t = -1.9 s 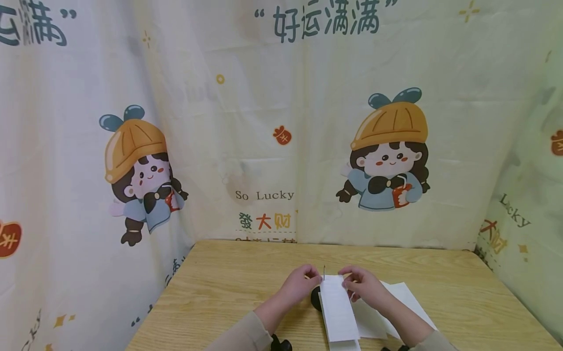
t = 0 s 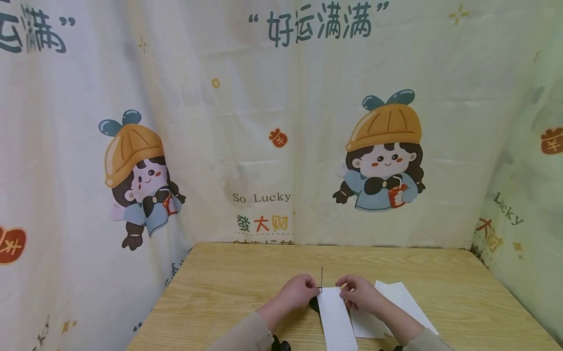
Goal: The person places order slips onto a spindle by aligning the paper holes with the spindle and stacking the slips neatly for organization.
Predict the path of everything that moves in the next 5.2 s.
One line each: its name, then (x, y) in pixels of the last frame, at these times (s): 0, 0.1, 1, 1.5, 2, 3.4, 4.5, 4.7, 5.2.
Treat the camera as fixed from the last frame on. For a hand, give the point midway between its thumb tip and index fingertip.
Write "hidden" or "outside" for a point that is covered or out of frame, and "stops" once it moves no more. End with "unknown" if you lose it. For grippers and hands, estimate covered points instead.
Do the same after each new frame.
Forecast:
right hand: (339, 296) (339, 296) (339, 299) (341, 297) (360, 293) (403, 290) stops

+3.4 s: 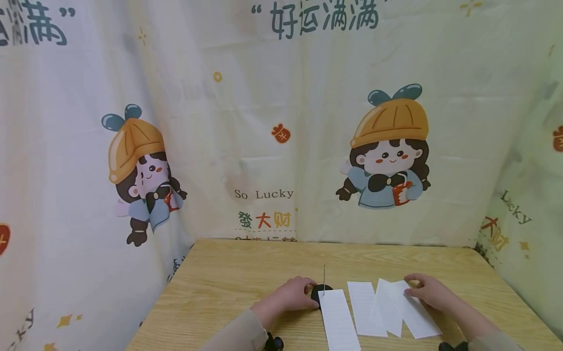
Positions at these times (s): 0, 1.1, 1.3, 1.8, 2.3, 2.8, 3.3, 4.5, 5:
white lined order slip: (414, 311) (413, 313) (414, 313) (413, 314) (410, 311) (413, 315) (411, 313) (383, 308) (373, 305)
left hand: (318, 301) (318, 301) (318, 301) (318, 301) (318, 301) (318, 300) (318, 301) (314, 293) (314, 286)
right hand: (406, 289) (408, 294) (408, 294) (410, 291) (411, 285) (413, 285) (408, 284) (379, 278) (370, 275)

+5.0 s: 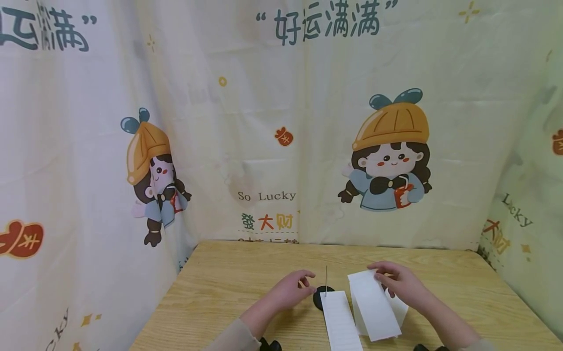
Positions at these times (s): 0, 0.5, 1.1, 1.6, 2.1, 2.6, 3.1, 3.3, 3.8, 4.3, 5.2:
white lined order slip: (374, 304) (364, 299) (350, 292) (343, 291) stops
left hand: (316, 287) (320, 277) (323, 267) stops
right hand: (372, 275) (363, 269) (353, 264) (346, 263) stops

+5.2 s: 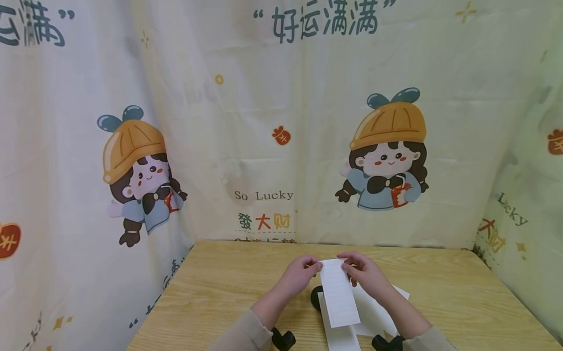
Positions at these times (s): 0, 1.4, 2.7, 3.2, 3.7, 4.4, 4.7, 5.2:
white lined order slip: (339, 292) (337, 300) (336, 310) (336, 315) (337, 318) stops
left hand: (323, 269) (323, 275) (321, 286) (321, 292) (320, 296) (320, 300) stops
right hand: (341, 263) (339, 272) (337, 285) (338, 290) (339, 295) stops

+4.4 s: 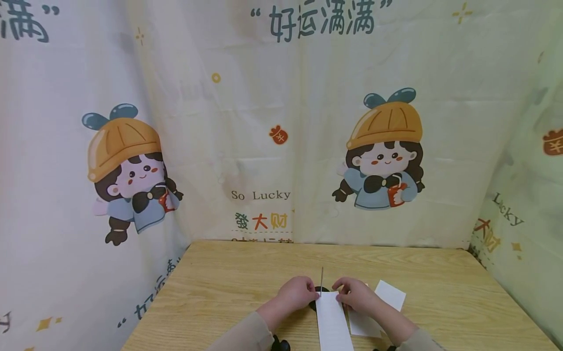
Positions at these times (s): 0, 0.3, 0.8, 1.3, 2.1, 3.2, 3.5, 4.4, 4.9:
white lined order slip: (390, 296) (390, 296) (390, 296) (390, 296) (390, 296) (383, 309) (385, 310) (391, 314) (392, 315)
right hand: (336, 298) (336, 298) (336, 298) (346, 296) (390, 297) (399, 301) stops

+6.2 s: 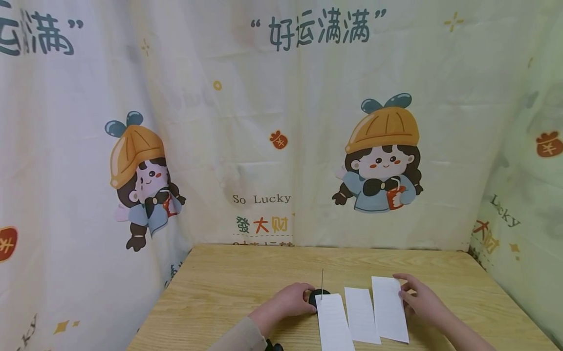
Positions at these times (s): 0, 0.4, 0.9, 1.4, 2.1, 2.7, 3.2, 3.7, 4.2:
white lined order slip: (390, 309) (389, 305) (383, 302) (370, 300) (353, 296) (346, 295) (339, 295) stops
left hand: (316, 305) (315, 305) (313, 299) (314, 289) (320, 279) (322, 272) stops
right hand: (400, 288) (398, 283) (391, 280) (375, 277) (357, 271) (349, 269) (343, 270) stops

